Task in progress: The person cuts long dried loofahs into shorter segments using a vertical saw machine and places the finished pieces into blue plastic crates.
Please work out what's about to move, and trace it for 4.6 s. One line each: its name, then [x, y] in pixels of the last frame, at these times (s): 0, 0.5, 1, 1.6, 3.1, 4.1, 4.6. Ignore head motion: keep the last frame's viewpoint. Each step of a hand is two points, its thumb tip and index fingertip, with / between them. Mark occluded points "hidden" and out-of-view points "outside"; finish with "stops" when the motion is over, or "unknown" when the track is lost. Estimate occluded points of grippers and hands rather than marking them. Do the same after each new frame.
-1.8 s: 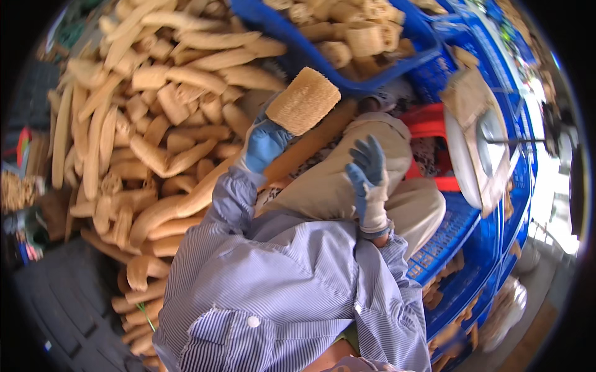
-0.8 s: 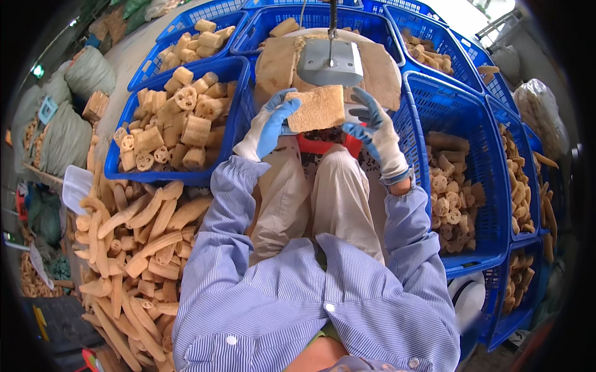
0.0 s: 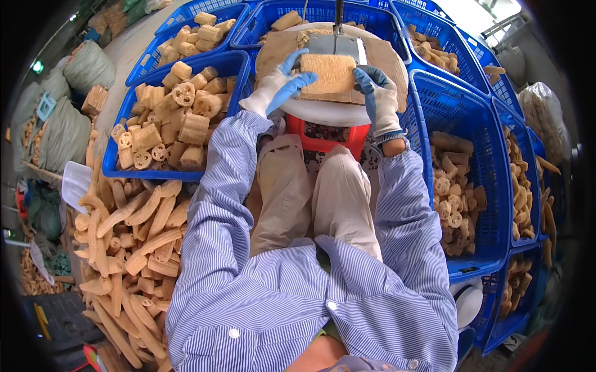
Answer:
short wide loofah piece: [328, 73] [322, 66] [320, 67] [315, 66] [316, 60] [315, 52] [311, 48]
left hand: [319, 71]/[306, 52] [308, 52]/[301, 49] [309, 53]/[305, 50] [308, 61]/[300, 47] [304, 42]/[294, 49] [303, 32]/[288, 38] [298, 29]/[286, 37]
right hand: [352, 73]/[357, 69] [338, 81]/[347, 71] [339, 78]/[348, 74] [335, 79]/[343, 73] [339, 70]/[340, 66] [338, 60]/[339, 58] [340, 56]/[340, 52]

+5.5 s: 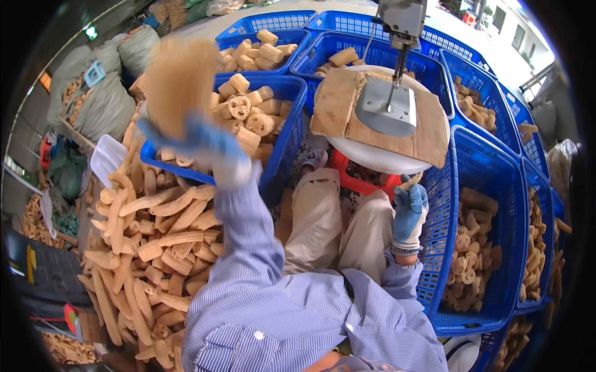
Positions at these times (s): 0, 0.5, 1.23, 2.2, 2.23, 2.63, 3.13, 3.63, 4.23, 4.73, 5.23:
blue plastic crate of thick loofah segments: [237, 130] [237, 130] [237, 130] [215, 144] [211, 146] [221, 155] [209, 135] [203, 134] [194, 132] [199, 139] [207, 131]
left hand: [195, 102]/[161, 91] [258, 175]/[248, 162] [279, 254]/[272, 241] [165, 161]/[150, 166] [163, 163]/[149, 168] [162, 174]/[153, 166] [174, 176]/[161, 177] [170, 185]/[158, 179] [164, 168]/[155, 175] [165, 185]/[155, 176] [166, 184]/[156, 176]
right hand: [413, 186]/[408, 185] [425, 193]/[416, 193] [466, 252]/[471, 247] [224, 123]/[229, 104] [221, 115]/[228, 98] [231, 89]/[235, 72] [205, 141]/[197, 139] [205, 78]/[210, 67] [206, 79]/[209, 76] [210, 78]/[212, 77] [229, 53]/[227, 60]

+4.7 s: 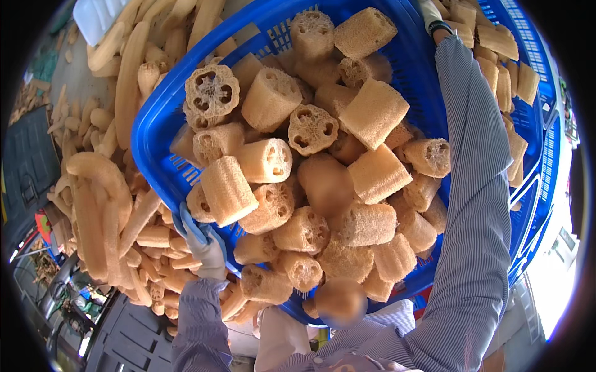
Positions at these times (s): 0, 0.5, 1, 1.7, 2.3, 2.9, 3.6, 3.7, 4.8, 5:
blue plastic crate of thick loofah segments: [303, 158] [327, 159] [335, 171] [361, 245] [366, 235] [349, 176] stops
long dried loofah: [240, 297] [240, 297] [240, 297] [240, 297] [240, 297] [240, 297] [228, 305] [227, 318] outside outside
left hand: [202, 228]/[182, 205] [203, 216]/[183, 194] [206, 208]/[186, 187] [200, 185]/[170, 172] [268, 321]/[261, 309] [266, 288]/[262, 278] [231, 304]/[225, 289] [223, 317]/[222, 302] [369, 367]/[381, 368] [385, 363]/[395, 359]
right hand: outside [518, 115]/[498, 94] [502, 197]/[499, 184] [310, 312]/[320, 299] [314, 305]/[325, 293] [336, 327]/[341, 320] [342, 344]/[346, 340] [345, 346]/[348, 345] outside [380, 353]/[404, 363]

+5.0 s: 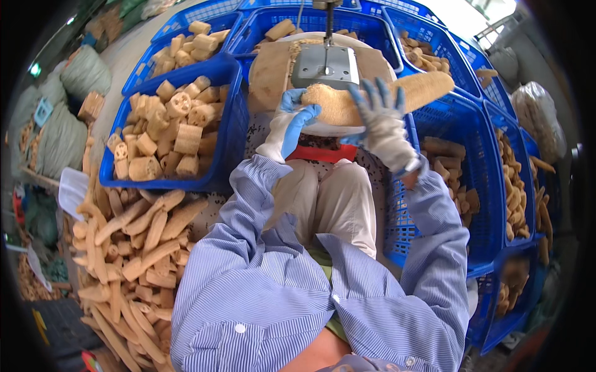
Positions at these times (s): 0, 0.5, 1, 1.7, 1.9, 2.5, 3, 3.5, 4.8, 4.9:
long dried loofah: [380, 100] [373, 75] [369, 65] [371, 59] [376, 59] [503, 176] [426, 134] [368, 75] [357, 69] [355, 68]
left hand: [317, 107]/[309, 93] [324, 79]/[320, 74] [319, 75]/[318, 72] [315, 61]/[315, 59] [307, 56]/[307, 57] [428, 183]/[435, 170] [363, 135]/[346, 92] [302, 80]/[291, 56] [295, 62]/[292, 50] [292, 58]/[290, 50]
right hand: [347, 136]/[355, 84] [350, 99]/[346, 60] [352, 87]/[343, 53] [348, 73]/[347, 46] [350, 75]/[349, 45] [457, 189]/[478, 150] [416, 152]/[415, 107] [356, 94]/[354, 58] [349, 89]/[343, 55] [346, 89]/[342, 53]

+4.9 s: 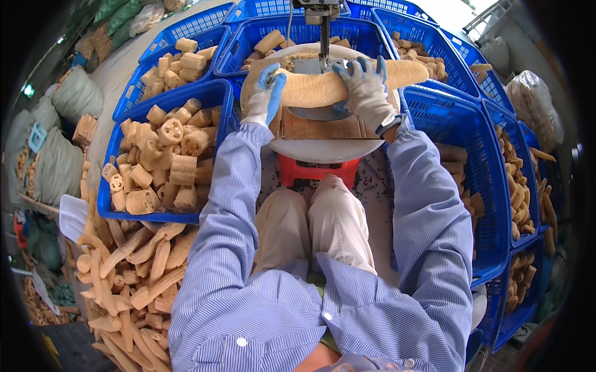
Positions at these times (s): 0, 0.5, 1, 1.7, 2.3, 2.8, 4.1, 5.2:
long dried loofah: [352, 83] [346, 77] [346, 74] [370, 99] [367, 99] [369, 96] [465, 185] [340, 106]
left hand: [282, 76]/[280, 67] [277, 61]/[277, 67] [280, 58]/[271, 65] [167, 45]/[120, 54] [317, 113]/[311, 102] [312, 108]/[314, 103] [439, 169]/[441, 161] [296, 110]/[291, 84]
right hand: [344, 106]/[337, 67] [337, 91]/[341, 65] [338, 87]/[338, 63] [357, 121]/[350, 78] [340, 114]/[341, 78] [340, 109]/[340, 74] [470, 157]/[451, 153] [358, 120]/[360, 80]

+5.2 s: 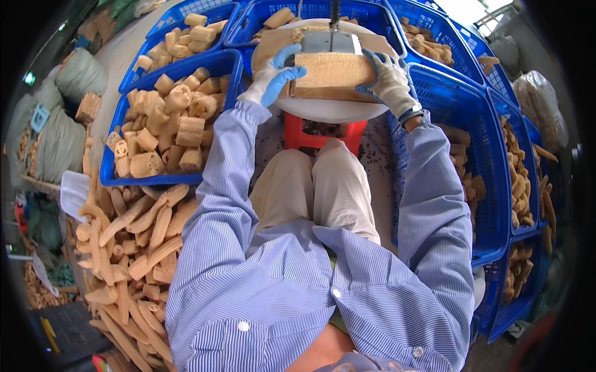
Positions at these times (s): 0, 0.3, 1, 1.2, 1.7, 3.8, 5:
long dried loofah: [346, 72] [334, 65] [330, 60] [330, 57] [325, 54] [366, 103] [312, 68]
left hand: [305, 72]/[301, 49] [291, 69]/[284, 47] [292, 62]/[286, 42] [289, 54]/[289, 41] [276, 44]/[278, 42] [311, 111]/[291, 46] [298, 73]/[288, 46]
right hand: [364, 87]/[366, 50] [350, 80]/[350, 47] [347, 76]/[347, 43] [346, 73]/[348, 42] [340, 60]/[345, 43] [364, 83]/[362, 92] [337, 73]/[343, 67]

